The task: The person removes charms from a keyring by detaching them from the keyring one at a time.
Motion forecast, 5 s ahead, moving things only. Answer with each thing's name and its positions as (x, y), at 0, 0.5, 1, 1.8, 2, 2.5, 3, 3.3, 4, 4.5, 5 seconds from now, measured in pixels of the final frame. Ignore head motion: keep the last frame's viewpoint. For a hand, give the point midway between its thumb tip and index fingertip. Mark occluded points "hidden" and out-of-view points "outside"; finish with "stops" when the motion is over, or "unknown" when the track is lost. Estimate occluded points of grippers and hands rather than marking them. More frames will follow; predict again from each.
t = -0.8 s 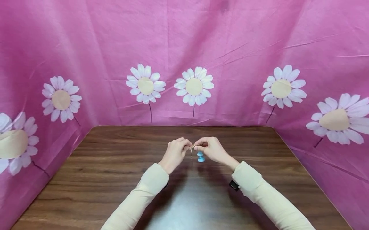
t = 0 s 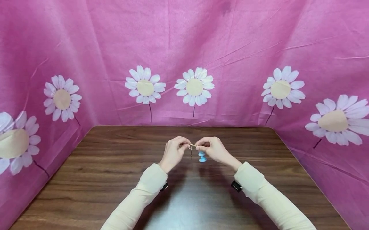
metal keyring with key: (191, 148) (190, 148) (189, 146) (193, 148) (193, 148) (194, 150) (192, 151) (192, 150) (191, 148) (191, 145) (185, 142)
light blue charm: (202, 157) (201, 156) (201, 156) (203, 157) (203, 157) (203, 157) (202, 158) (202, 157) (202, 156) (203, 155) (210, 151)
left hand: (194, 146) (192, 145) (191, 144) (194, 145) (195, 146) (198, 149) (196, 148) (195, 147) (194, 145) (193, 141) (188, 141)
right hand: (199, 149) (199, 148) (199, 148) (201, 148) (202, 148) (200, 149) (199, 149) (200, 148) (200, 147) (201, 147) (213, 144)

